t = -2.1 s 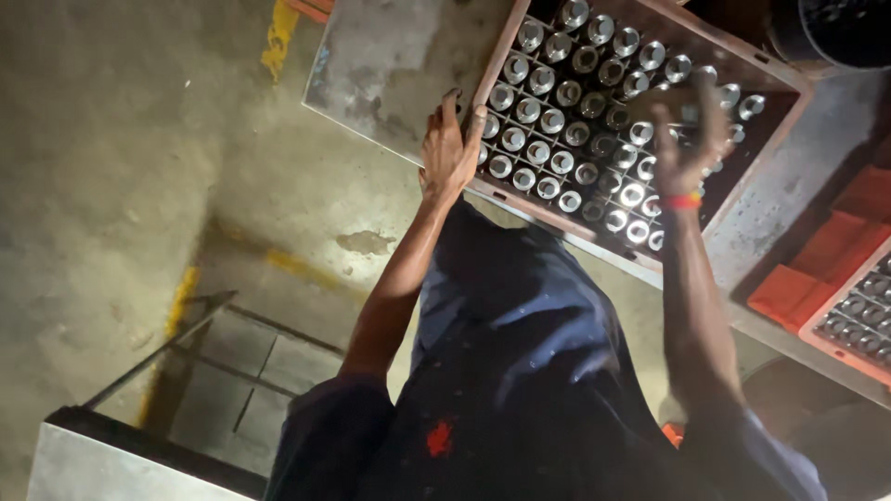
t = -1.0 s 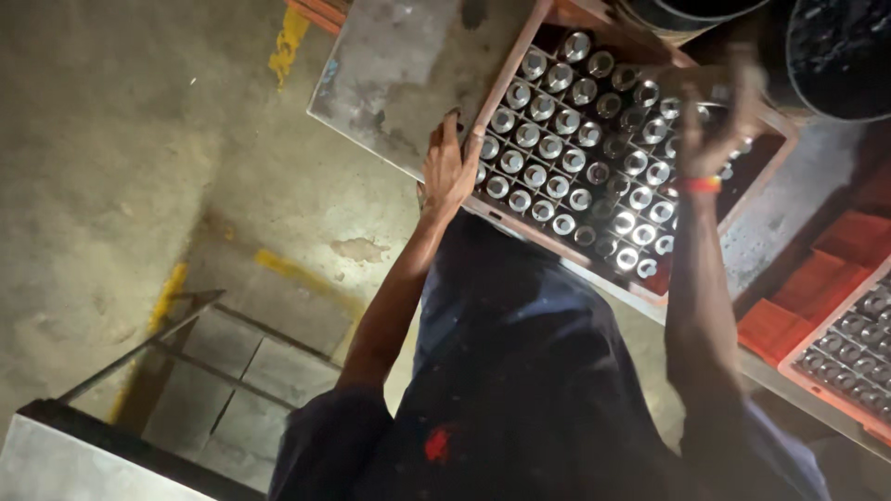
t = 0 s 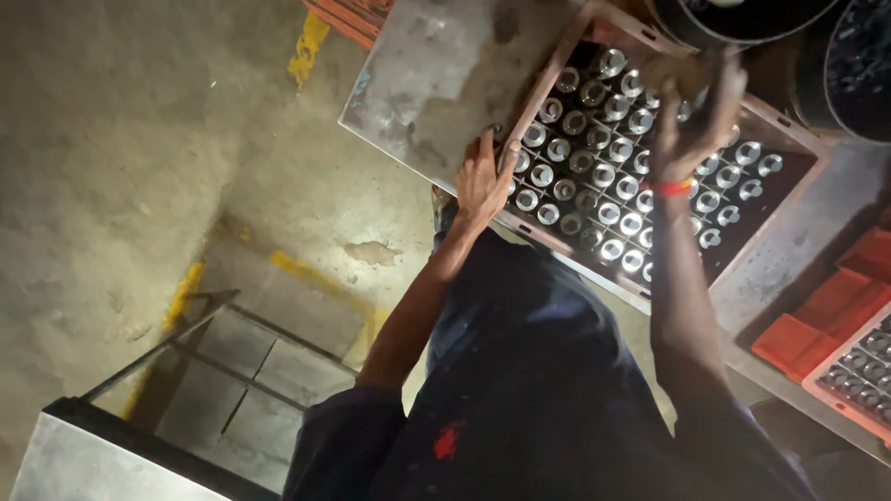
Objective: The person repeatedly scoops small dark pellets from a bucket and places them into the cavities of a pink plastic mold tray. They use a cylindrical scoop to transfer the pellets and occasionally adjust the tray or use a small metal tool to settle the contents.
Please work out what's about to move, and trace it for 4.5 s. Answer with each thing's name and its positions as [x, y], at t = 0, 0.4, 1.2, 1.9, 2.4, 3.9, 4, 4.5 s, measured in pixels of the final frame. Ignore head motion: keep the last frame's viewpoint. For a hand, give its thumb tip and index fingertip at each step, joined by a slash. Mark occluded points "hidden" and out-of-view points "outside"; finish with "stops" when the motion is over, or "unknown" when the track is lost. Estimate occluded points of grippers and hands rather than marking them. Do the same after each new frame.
cream plastic cylinder tool: [682, 75] [669, 124] [614, 164] [634, 204] [610, 227] [561, 162] [558, 155] [569, 130]
left hand: [515, 145]/[492, 128] [519, 145]/[497, 128] [519, 145]/[498, 129] [520, 143]/[499, 127] [515, 143]/[495, 131] [492, 134]/[493, 129] stops
right hand: [667, 76]/[718, 50] [660, 121]/[702, 89] [602, 171]/[631, 141] [618, 211]/[659, 191] [586, 238]/[609, 225] [544, 171]/[565, 145] [542, 162]/[558, 136] [561, 131]/[581, 103]

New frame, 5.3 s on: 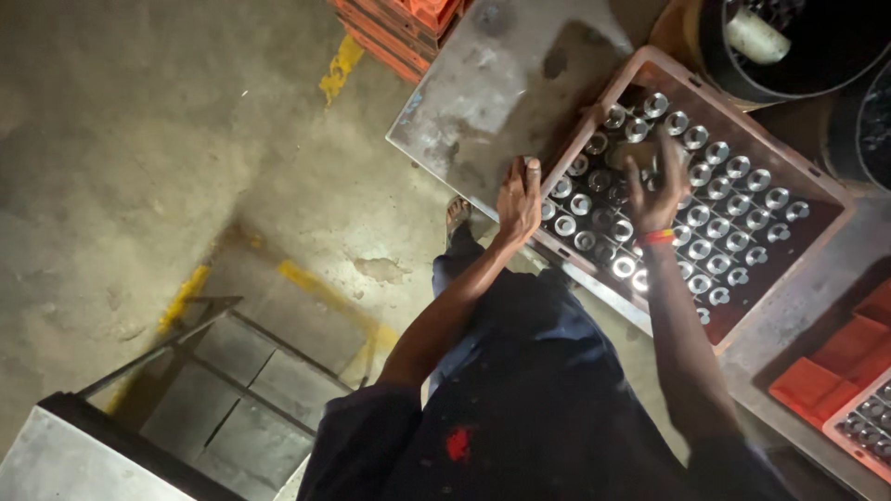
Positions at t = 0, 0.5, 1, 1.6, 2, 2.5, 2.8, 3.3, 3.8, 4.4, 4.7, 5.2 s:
cream plastic cylinder tool: [640, 156] [694, 113] [670, 129] [642, 167] [705, 92] [711, 120] [690, 143] [655, 181] [654, 299] [744, 195] [699, 265] outside
left hand: [533, 162]/[532, 162] [533, 162]/[531, 162] [534, 163]/[532, 161] [535, 164]/[532, 161] [534, 164]/[533, 165] [533, 163]/[530, 163] [532, 161]/[531, 163] [526, 160]/[524, 163] [509, 159]/[508, 157] [495, 149]/[484, 144] [497, 147]/[486, 150] [502, 144]/[489, 148]
right hand: [651, 145]/[692, 116] [682, 112]/[712, 79] [645, 130]/[675, 102] [638, 162]/[671, 135] [682, 90]/[710, 57] [703, 114]/[749, 80] [674, 138]/[714, 107] [650, 184]/[673, 160] [654, 307]/[676, 286] [722, 198]/[755, 173] [685, 275]/[704, 246] outside

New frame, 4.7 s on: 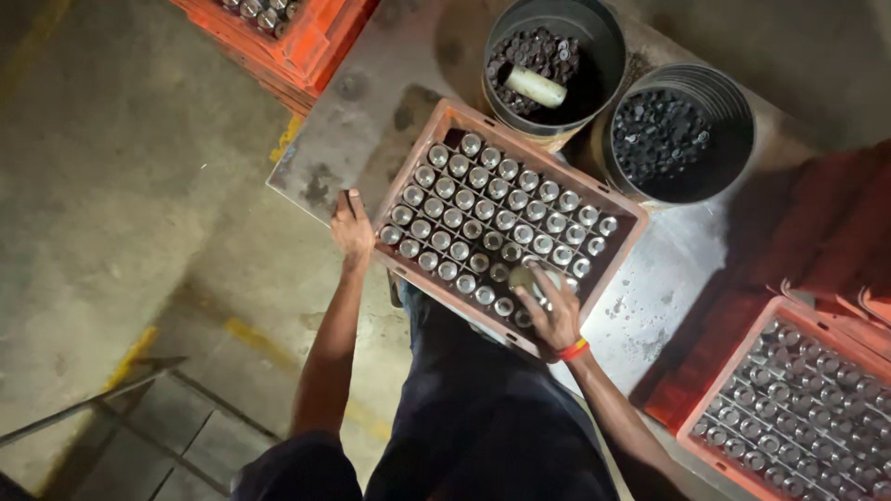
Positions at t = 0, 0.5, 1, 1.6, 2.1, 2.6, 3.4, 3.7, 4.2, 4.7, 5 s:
cream plastic cylinder tool: [537, 280] [684, 162] [657, 150] [649, 157] stops
shiny metal cylinder: hidden hidden hidden hidden hidden hidden hidden [583, 210] [548, 197] hidden hidden
left hand: [353, 185]/[353, 190] [356, 182]/[354, 188] [365, 186]/[366, 190] [478, 158]/[475, 129] [490, 142]/[478, 127] [472, 155]/[475, 134] [521, 163]/[520, 149] [509, 114]/[508, 115] [513, 169]/[509, 153] [528, 152]/[521, 148] [515, 118]/[512, 115]
right hand: [520, 288]/[529, 260] [666, 157]/[716, 137] [645, 128]/[647, 117] [491, 166]/[499, 150] [488, 154]/[495, 144] [490, 171]/[516, 149] [526, 172]/[536, 166] [621, 202]/[593, 188] [535, 193]/[547, 174] [547, 184]/[558, 185] [617, 201]/[614, 184]

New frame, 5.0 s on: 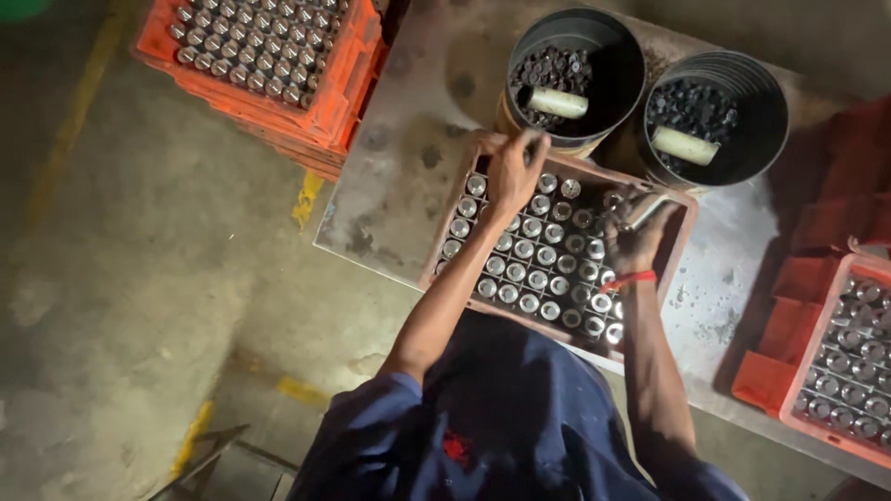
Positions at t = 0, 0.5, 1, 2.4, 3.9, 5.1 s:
shiny metal cylinder: [645, 212] [614, 204] hidden hidden hidden hidden
left hand: [547, 136]/[541, 133] [553, 192]/[538, 168] [556, 177]/[548, 169] [555, 185]/[553, 177] [613, 227]/[626, 208] [476, 168]/[476, 160]
right hand: [668, 194]/[658, 178] [612, 204]/[616, 187] [631, 201]/[643, 193] [603, 221]/[629, 202] [653, 240]/[674, 218] [578, 193]/[563, 183]

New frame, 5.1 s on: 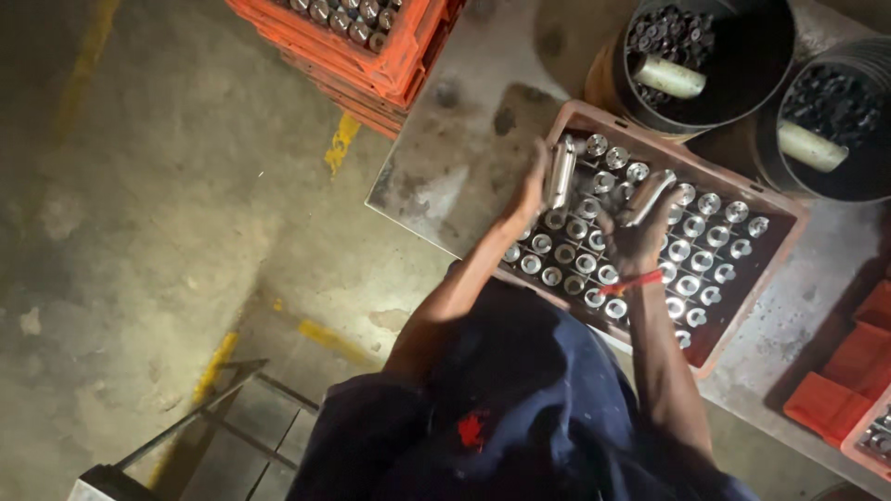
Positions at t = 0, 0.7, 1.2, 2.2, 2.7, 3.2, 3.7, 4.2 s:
shiny metal cylinder: hidden hidden [554, 201] [548, 184] stops
left hand: [564, 145]/[561, 134] [548, 196]/[541, 172] [550, 173]/[547, 171] [543, 217]/[534, 202] [535, 237]/[537, 205] [523, 239]/[523, 217] [529, 218]/[536, 216] [512, 263]/[530, 247]
right hand: [677, 188]/[654, 172] [567, 207]/[570, 195] [648, 203]/[636, 192] [570, 230]/[580, 220] [554, 242]/[568, 219] [540, 247]/[543, 236] [603, 242]/[602, 228] [549, 273]/[551, 254]

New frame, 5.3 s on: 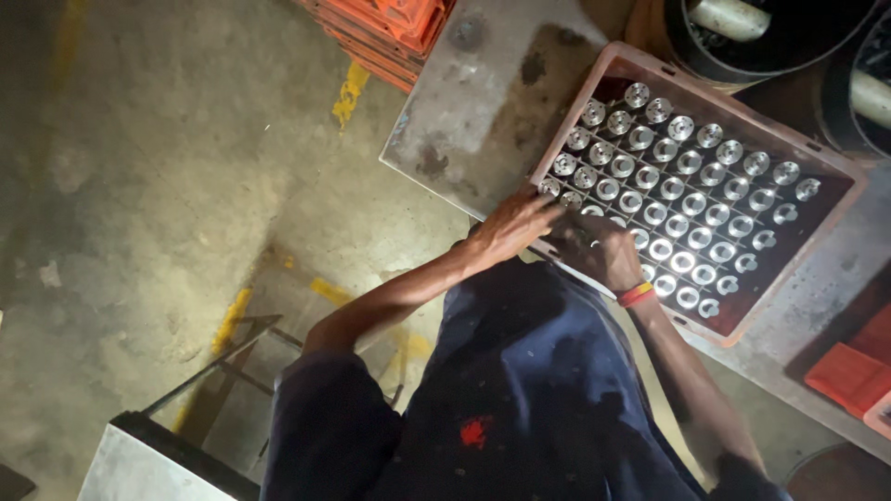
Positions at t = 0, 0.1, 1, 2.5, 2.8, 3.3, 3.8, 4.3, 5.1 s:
left hand: [544, 224]/[552, 215] [553, 210]/[556, 202] [662, 130]/[644, 112] [626, 169]/[615, 152] [633, 168]/[621, 151] [593, 186]/[625, 160] [611, 195]/[606, 179] [598, 208]/[600, 186] [590, 211]/[584, 194]
right hand: [571, 238]/[573, 217] [590, 221]/[593, 206] [744, 156]/[743, 146] [651, 170]/[656, 157] [667, 188]/[679, 173] [643, 200]/[662, 183] [625, 203]/[635, 198] [624, 223]/[647, 210] [641, 235]/[646, 226]

